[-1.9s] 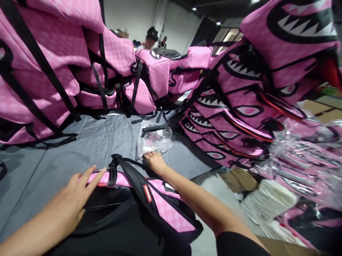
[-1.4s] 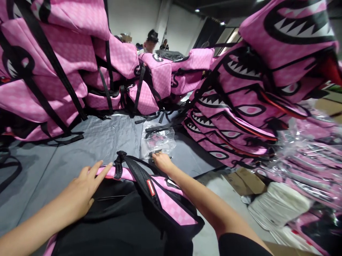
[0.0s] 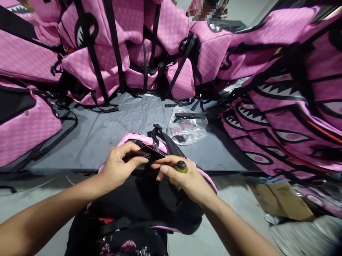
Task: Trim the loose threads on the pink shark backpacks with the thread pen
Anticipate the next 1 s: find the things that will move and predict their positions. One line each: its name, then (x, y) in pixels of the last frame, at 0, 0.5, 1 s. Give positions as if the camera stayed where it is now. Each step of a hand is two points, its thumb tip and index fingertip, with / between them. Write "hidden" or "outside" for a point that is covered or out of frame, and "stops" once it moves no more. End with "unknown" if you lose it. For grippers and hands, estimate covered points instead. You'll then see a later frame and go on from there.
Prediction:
pink shark backpack: (147, 191) (149, 188) (149, 183)
green thread pen: (181, 168) (178, 156) (153, 167)
left hand: (143, 157)/(141, 156) (130, 169)/(130, 149) (122, 171)/(112, 150)
right hand: (160, 166)/(156, 163) (162, 151)/(157, 153) (155, 164)/(147, 166)

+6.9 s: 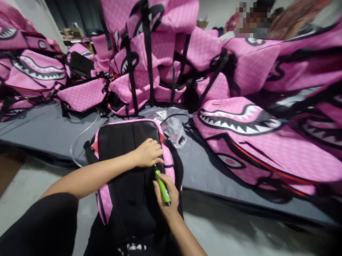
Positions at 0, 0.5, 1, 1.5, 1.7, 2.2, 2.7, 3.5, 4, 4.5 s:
pink shark backpack: (136, 178) (134, 165) (129, 152) (127, 152) (126, 151) (125, 150) (124, 149) (125, 151) (146, 153) (172, 200)
green thread pen: (162, 187) (178, 185) (178, 169) (176, 164) (176, 164) (178, 164) (176, 164) (178, 164) (169, 174) (198, 206)
left hand: (166, 163)/(159, 157) (154, 149)/(149, 138) (157, 160)/(155, 159) stops
right hand: (159, 184)/(160, 178) (167, 176)/(170, 169) (166, 161)/(165, 162) (163, 157)/(164, 160) (162, 157)/(163, 160) (164, 157)/(165, 160) (164, 158)/(165, 160) (164, 158)/(165, 160) (162, 166)/(164, 158) (186, 187)/(182, 178)

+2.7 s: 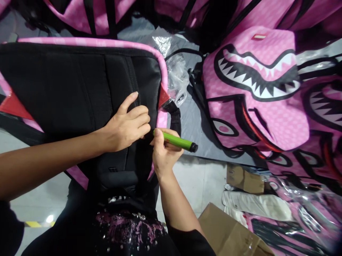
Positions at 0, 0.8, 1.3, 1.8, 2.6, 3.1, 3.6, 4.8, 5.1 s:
pink shark backpack: (88, 112) (89, 118) (130, 128) (183, 230) (158, 169) (154, 163) (150, 165) (146, 157) (147, 158)
green thread pen: (175, 140) (178, 140) (166, 156) (214, 221) (199, 181) (193, 154) (191, 157) (176, 151) (178, 152)
right hand: (158, 129)/(158, 131) (158, 130)/(158, 131) (156, 146)/(161, 133) (209, 206)/(204, 190) (186, 169)/(196, 158) (180, 152)/(179, 148) (176, 153)/(170, 145) (167, 147)/(166, 143) (166, 148)/(168, 142)

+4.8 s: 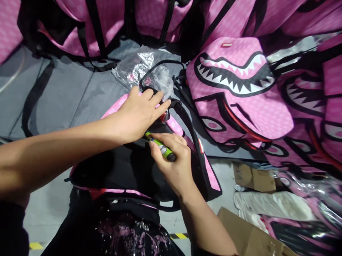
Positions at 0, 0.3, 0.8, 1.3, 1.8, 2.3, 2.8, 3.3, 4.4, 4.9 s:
pink shark backpack: (139, 156) (140, 157) (141, 156) (139, 155) (139, 155) (137, 160) (139, 158) (141, 155) (150, 163) (155, 173)
green thread pen: (161, 147) (164, 148) (167, 150) (160, 147) (162, 148) (166, 150) (167, 149) (160, 147) (163, 147) (160, 156)
left hand: (147, 123)/(169, 101) (147, 122)/(169, 102) (147, 121)/(168, 102) (147, 120)/(167, 102) (148, 120)/(167, 102) (145, 118)/(166, 103) (147, 119)/(166, 102) (146, 120)/(166, 101) (144, 123)/(165, 101) (121, 137)/(154, 95)
right hand: (154, 145)/(153, 141) (153, 146)/(155, 140) (156, 146)/(155, 141) (154, 144)/(155, 141) (155, 141)/(157, 143) (156, 141)/(156, 141) (157, 146)/(154, 141) (154, 146)/(152, 140) (156, 146)/(156, 142) (152, 155)/(153, 151)

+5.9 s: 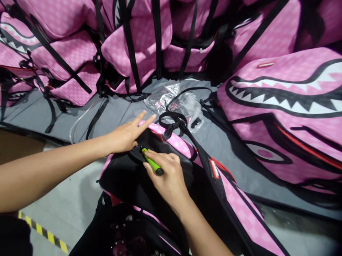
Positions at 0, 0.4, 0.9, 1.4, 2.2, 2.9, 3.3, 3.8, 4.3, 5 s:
pink shark backpack: (174, 191) (168, 184) (161, 178) (160, 177) (160, 176) (159, 175) (155, 176) (156, 173) (158, 177) (161, 182)
green thread pen: (152, 162) (150, 157) (147, 156) (147, 154) (148, 155) (148, 155) (148, 155) (199, 121) (207, 113) (220, 124)
right hand: (146, 162)/(144, 155) (144, 156)/(139, 150) (144, 155)/(139, 149) (143, 156)/(139, 150) (142, 155)/(139, 148) (143, 154)/(141, 148) (147, 157)/(144, 150) (195, 123)/(196, 122) (196, 118)/(199, 117) (191, 123)/(192, 125)

